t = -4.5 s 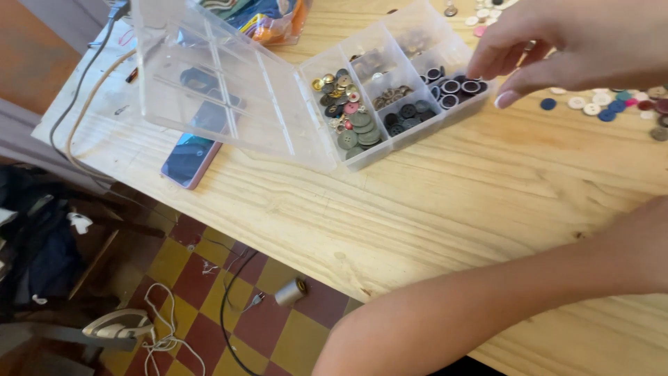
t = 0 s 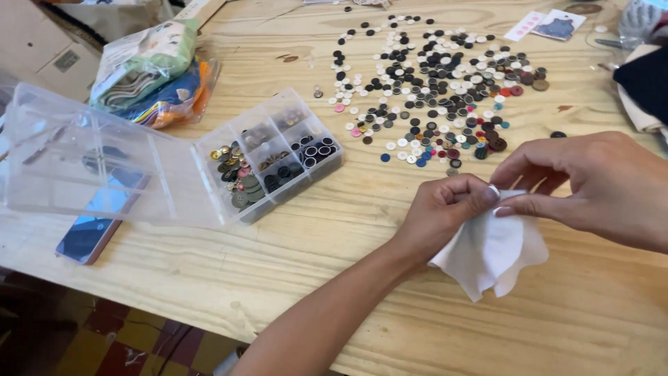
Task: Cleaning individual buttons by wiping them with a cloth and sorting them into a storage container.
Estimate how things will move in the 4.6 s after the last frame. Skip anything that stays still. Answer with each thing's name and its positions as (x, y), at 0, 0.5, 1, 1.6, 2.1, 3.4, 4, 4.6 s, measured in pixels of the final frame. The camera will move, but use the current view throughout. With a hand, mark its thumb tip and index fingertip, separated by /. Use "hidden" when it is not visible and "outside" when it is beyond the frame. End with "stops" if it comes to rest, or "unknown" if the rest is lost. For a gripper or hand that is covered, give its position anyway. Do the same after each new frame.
white cloth: (493, 245) (549, 268) (533, 262) (534, 253) (537, 236) (529, 227) (521, 230) (514, 220)
left hand: (493, 194)/(492, 205) (513, 258)/(527, 246) (505, 219)/(497, 222) (507, 223)/(502, 227) (515, 230)/(508, 239) (515, 219)/(515, 237) (509, 241)/(519, 243) (505, 209)/(509, 232)

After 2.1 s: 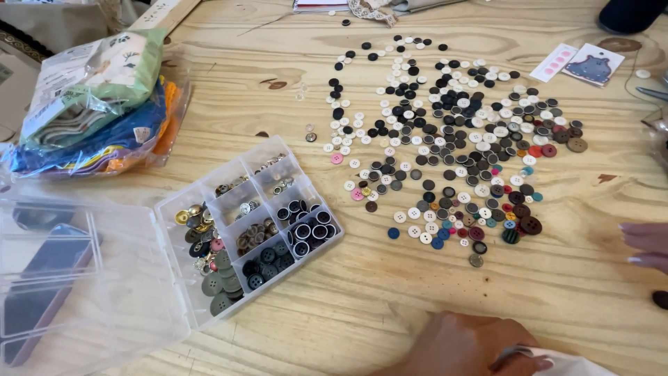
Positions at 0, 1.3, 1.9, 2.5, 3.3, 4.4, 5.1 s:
white cloth: (569, 366) (562, 362) (550, 358) (545, 354) (533, 348) (543, 370) outside
left hand: (543, 359)/(528, 352) (548, 361)/(539, 357) outside/(543, 362) (538, 352)/(532, 354) (532, 345)/(530, 354) (508, 316)/(513, 310) outside

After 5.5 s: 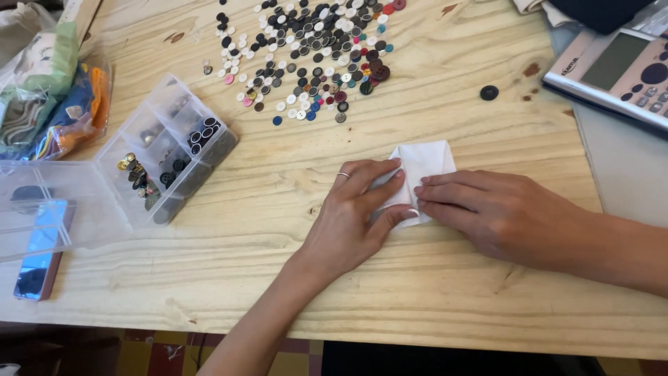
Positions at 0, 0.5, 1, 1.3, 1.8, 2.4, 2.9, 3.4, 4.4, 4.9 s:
white cloth: (423, 172) (405, 198) (386, 184) (368, 180) (362, 174) (365, 182) (361, 186) (362, 174) (364, 181) (357, 185)
left hand: (403, 199)/(406, 174) (405, 183)/(395, 160) (378, 154)/(380, 146) (377, 142)/(368, 138) (362, 141)/(358, 134) (363, 145)/(373, 137) (365, 159)/(360, 147) (357, 148)/(360, 134) (358, 150)/(361, 136) (354, 147)/(357, 139)
right hand: (447, 213)/(424, 204) (455, 210)/(428, 209) (410, 171)/(386, 157) (381, 144)/(356, 131) (372, 137)/(360, 136) (365, 139)/(362, 132) (362, 145)/(360, 136) (373, 132)/(371, 124) (369, 136)/(367, 130) (362, 143)/(357, 139)

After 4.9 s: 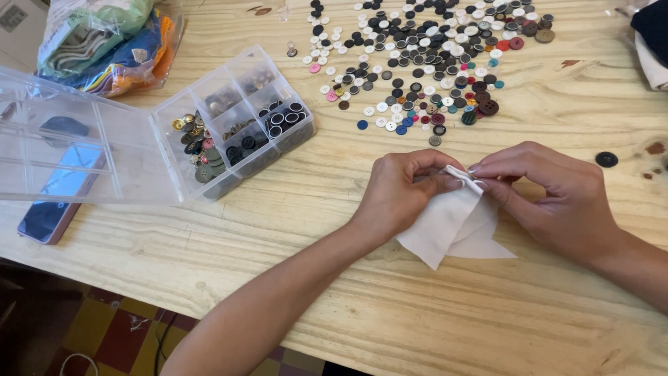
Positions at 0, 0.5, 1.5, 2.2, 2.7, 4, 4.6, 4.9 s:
white cloth: (454, 221) (455, 225) (457, 225) (453, 227) (466, 237) (465, 237) (447, 239) (441, 239)
left hand: (457, 181)/(464, 173) (457, 180)/(459, 181) (467, 187)/(472, 177) (469, 185)/(471, 180) (474, 191)/(481, 190) (473, 193)/(485, 182) (469, 190)/(463, 192) (471, 196)/(463, 191)
right hand: (481, 182)/(477, 176) (482, 181)/(473, 173) (491, 179)/(467, 175) (485, 182)/(473, 174) (487, 178)/(471, 176) (477, 190)/(484, 188) (474, 197)/(476, 185) (471, 199)/(471, 187)

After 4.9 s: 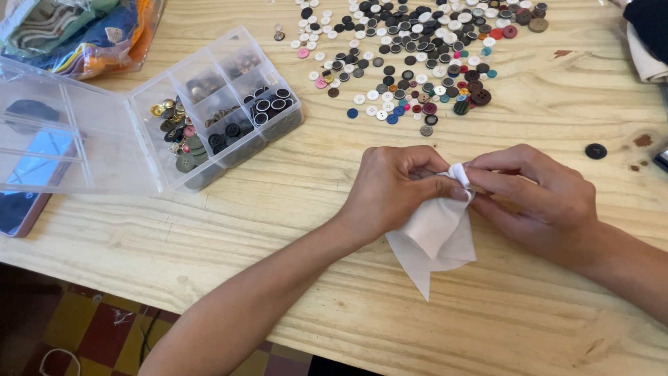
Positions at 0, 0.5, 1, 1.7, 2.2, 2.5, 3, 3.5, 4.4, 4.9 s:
left hand: (465, 188)/(456, 183) (464, 176)/(449, 190) (467, 179)/(469, 180) (467, 184)/(470, 184) (465, 185)/(468, 184) (466, 187)/(468, 186) (465, 187)/(468, 187) (466, 186)/(467, 187) (461, 185)/(460, 181) (458, 184)/(455, 186)
right hand: (465, 191)/(466, 179) (471, 183)/(473, 173) (474, 183)/(482, 158) (468, 190)/(482, 167) (474, 182)/(476, 165) (475, 183)/(476, 169) (474, 183)/(476, 172) (470, 190)/(488, 171) (477, 180)/(458, 175) (498, 164)/(487, 158)

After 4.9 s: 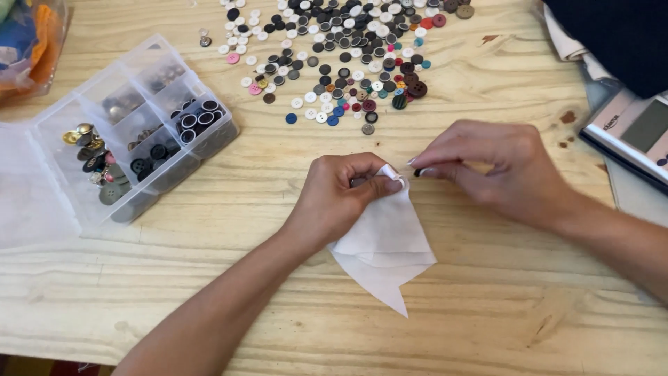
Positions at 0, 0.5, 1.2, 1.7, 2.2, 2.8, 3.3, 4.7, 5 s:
white cloth: (384, 240) (385, 239) (399, 207) (437, 217) (437, 214) (427, 213) (430, 222) (427, 204) (421, 202)
large black button: (419, 172) (522, 115) (514, 112) (514, 112) (514, 112) hidden hidden hidden hidden
left hand: (401, 181)/(398, 183) (398, 179)/(408, 184) (353, 148)/(410, 149) (403, 198)/(411, 193) (410, 205)/(395, 219) (407, 204)/(389, 219) (411, 210)/(390, 221) (411, 206)/(392, 220) (405, 204)/(405, 209)
right hand: (435, 157)/(422, 153) (535, 99)/(520, 105) (438, 202)/(403, 150) (484, 191)/(444, 145) outside outside outside outside outside

